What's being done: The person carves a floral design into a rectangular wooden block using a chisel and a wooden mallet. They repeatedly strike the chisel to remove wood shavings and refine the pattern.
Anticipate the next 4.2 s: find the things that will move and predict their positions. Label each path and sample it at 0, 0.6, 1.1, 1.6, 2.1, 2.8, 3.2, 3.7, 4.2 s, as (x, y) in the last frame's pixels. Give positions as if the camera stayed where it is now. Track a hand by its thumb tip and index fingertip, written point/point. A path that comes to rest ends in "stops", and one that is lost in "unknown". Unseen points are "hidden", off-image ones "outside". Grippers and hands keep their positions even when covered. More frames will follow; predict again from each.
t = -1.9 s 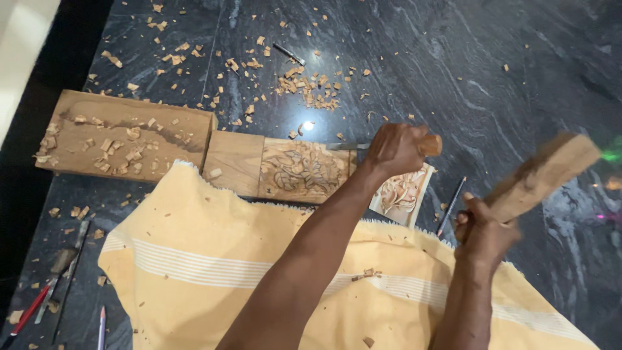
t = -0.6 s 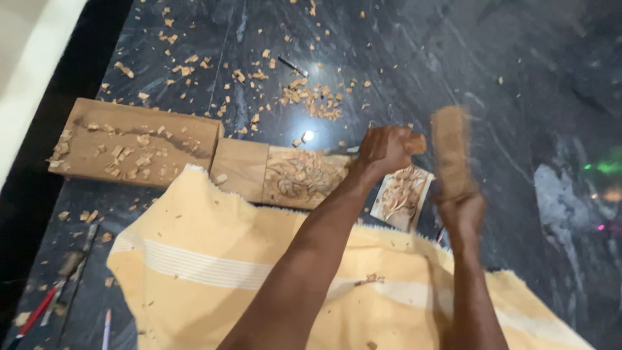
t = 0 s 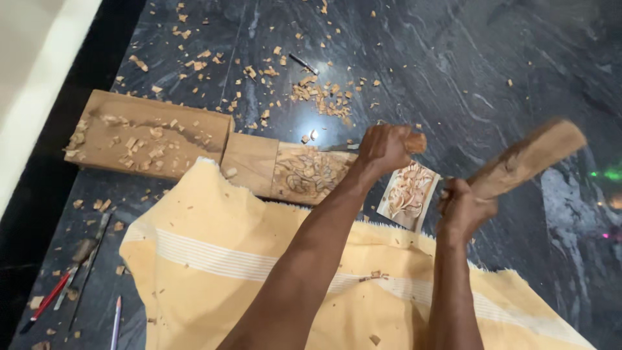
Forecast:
wooden-handled chisel: (413, 142) (406, 143) (472, 173) (439, 155) (434, 150) (429, 151) (424, 147) (427, 140) (423, 144)
wooden mallet: (520, 163) (437, 166) (554, 201) (553, 208) (513, 183) (513, 176) (460, 170) (501, 173) (555, 199)
left hand: (404, 150)/(406, 138) (401, 145)/(401, 139) (456, 175)/(463, 162) (427, 162)/(431, 150) (422, 153)/(425, 147) (418, 154)/(420, 145) (414, 154)/(416, 145) (422, 149)/(432, 139) (413, 151)/(415, 138)
right hand: (449, 187)/(458, 184) (422, 196)/(446, 181) (504, 215)/(512, 222) (498, 227)/(514, 233) (457, 207)/(485, 197) (452, 196)/(464, 194) (439, 202)/(452, 192) (443, 193)/(464, 191) (496, 192)/(522, 202)

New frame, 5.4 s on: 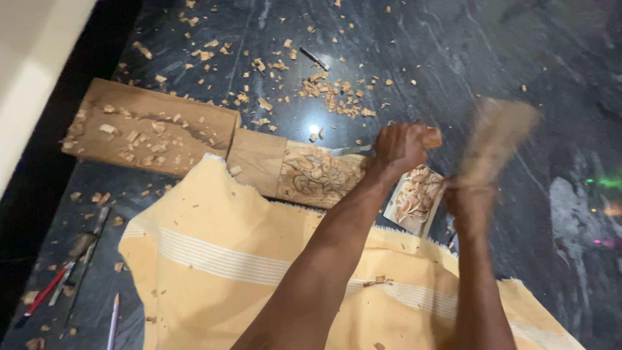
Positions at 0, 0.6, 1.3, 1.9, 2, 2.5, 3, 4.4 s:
wooden-handled chisel: (430, 138) (423, 142) (413, 147) (420, 143) (415, 148) (411, 149) (381, 132) (412, 142)
wooden mallet: (491, 151) (447, 161) (439, 171) (491, 183) (445, 173) (468, 171) (466, 175) (506, 165)
left hand: (418, 143)/(420, 133) (414, 142)/(419, 134) (412, 148)/(414, 140) (407, 151)/(411, 139) (407, 150)/(410, 141) (400, 149)/(403, 146) (380, 133)/(375, 131) (400, 147)/(405, 137)
right hand: (461, 175)/(468, 172) (440, 188)/(449, 187) (418, 196)/(430, 191) (431, 194)/(435, 195) (421, 198)/(428, 195) (429, 191)/(432, 193) (422, 201)/(431, 198) (449, 184)/(455, 186)

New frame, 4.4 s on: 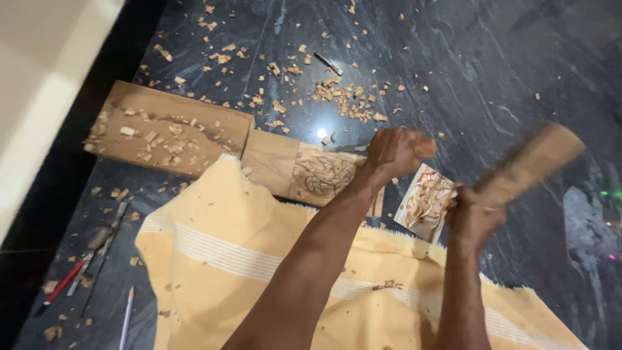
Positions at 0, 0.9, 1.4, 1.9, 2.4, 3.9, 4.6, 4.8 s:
wooden-handled chisel: (424, 147) (429, 142) (426, 141) (424, 144) (420, 143) (418, 147) (446, 151) (441, 146)
wooden mallet: (520, 171) (571, 220) (464, 164) (528, 188) (506, 175) (498, 168) (539, 190) (549, 204)
left hand: (412, 151)/(417, 142) (426, 146)/(420, 139) (418, 144)/(422, 138) (410, 147)/(415, 140) (406, 145)/(413, 138) (407, 148)/(412, 144) (455, 160)/(440, 144) (443, 157)/(434, 139)
right hand: (461, 189)/(467, 191) (512, 217)/(526, 223) (437, 195)/(457, 184) (455, 191)/(463, 190) (438, 190)/(442, 194) (440, 194)/(453, 190) (471, 205)/(489, 210) (484, 209)/(499, 216)

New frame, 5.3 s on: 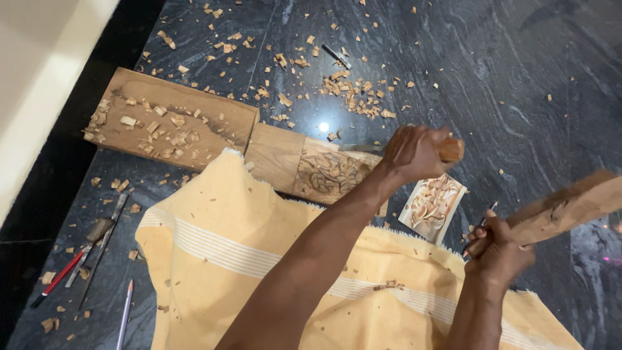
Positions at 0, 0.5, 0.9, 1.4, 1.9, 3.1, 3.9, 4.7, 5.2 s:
wooden-handled chisel: (449, 150) (441, 141) (293, 87) (316, 109) (319, 117) (355, 139) (315, 123) (344, 134) (351, 147)
wooden mallet: (556, 214) (557, 215) (523, 224) (512, 238) (510, 238) outside (487, 235) (505, 225) (521, 133)
left hand: (452, 161)/(444, 142) (448, 144)/(441, 115) (329, 93)/(312, 75) (346, 122)/(338, 111) (348, 132)/(342, 120) (366, 156)/(364, 147) (349, 127)/(346, 118) (366, 142)/(367, 140) (373, 153)/(373, 149)
right hand: (491, 213)/(498, 220) (492, 216)/(501, 222) (465, 243)/(486, 244) (454, 251)/(473, 253) (453, 252)/(471, 255) (496, 164)/(536, 163) (436, 259)/(458, 256) (449, 246)/(486, 237) (457, 171)/(496, 169)

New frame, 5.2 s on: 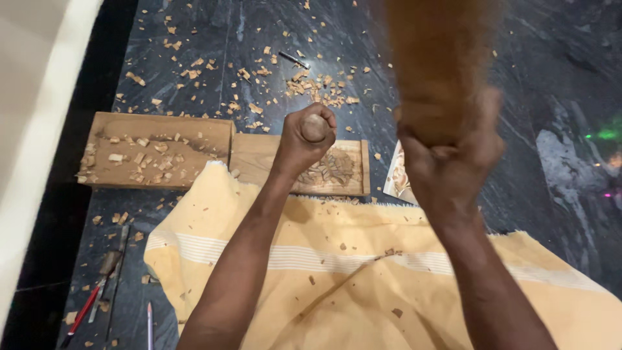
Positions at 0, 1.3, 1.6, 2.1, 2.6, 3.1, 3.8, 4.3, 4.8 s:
wooden-handled chisel: (314, 127) (315, 127) (315, 141) (251, 102) (290, 109) (325, 118) (258, 82) (273, 55) (251, 65)
wooden mallet: (439, 73) (544, 107) (337, 125) (431, 161) (438, 184) (476, 142) (457, 205) (444, 201) (438, 202)
left hand: (335, 129)/(333, 125) (335, 126)/(337, 123) (338, 130)/(332, 117) (285, 92)/(274, 80) (323, 110)/(315, 105) (345, 121)/(345, 119) (291, 71)/(280, 63) (299, 46)/(292, 43) (278, 70)/(255, 48)
right hand: (398, 121)/(426, 110) (454, 160)/(484, 154) (389, 136)/(389, 122) (414, 203)/(444, 186) (410, 219)/(434, 207) (432, 186)/(469, 169) (423, 236)/(438, 227) (411, 229)/(421, 228) (407, 228)/(417, 231)

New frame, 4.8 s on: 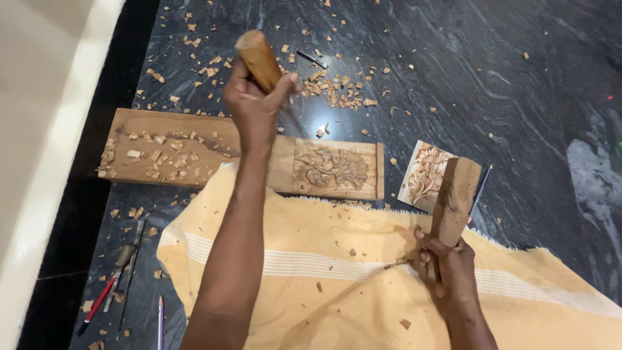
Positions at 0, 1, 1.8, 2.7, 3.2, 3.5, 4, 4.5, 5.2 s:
wooden-handled chisel: (264, 68) (324, 64) (327, 64) (311, 76) (318, 70) (330, 75) (353, 88) (345, 72) (350, 75)
wooden mallet: (452, 210) (452, 208) (451, 207) (463, 69) (500, 155) (512, 153) (514, 149) hidden hidden
left hand: (291, 73)/(269, 51) (350, 56)/(339, 58) (352, 55)/(340, 59) (329, 73)/(320, 61) (342, 64)/(334, 65) (356, 71)/(344, 76) (376, 86)/(370, 79) (361, 76)/(361, 66) (364, 83)/(362, 73)
right hand: (419, 236)/(429, 238) (421, 236)/(429, 236) (419, 235)/(427, 234) (427, 119)/(469, 77) (446, 195)/(468, 194) (451, 194)/(474, 193) (447, 192)/(469, 194) (514, 152)/(540, 149) (462, 29)/(463, 23)

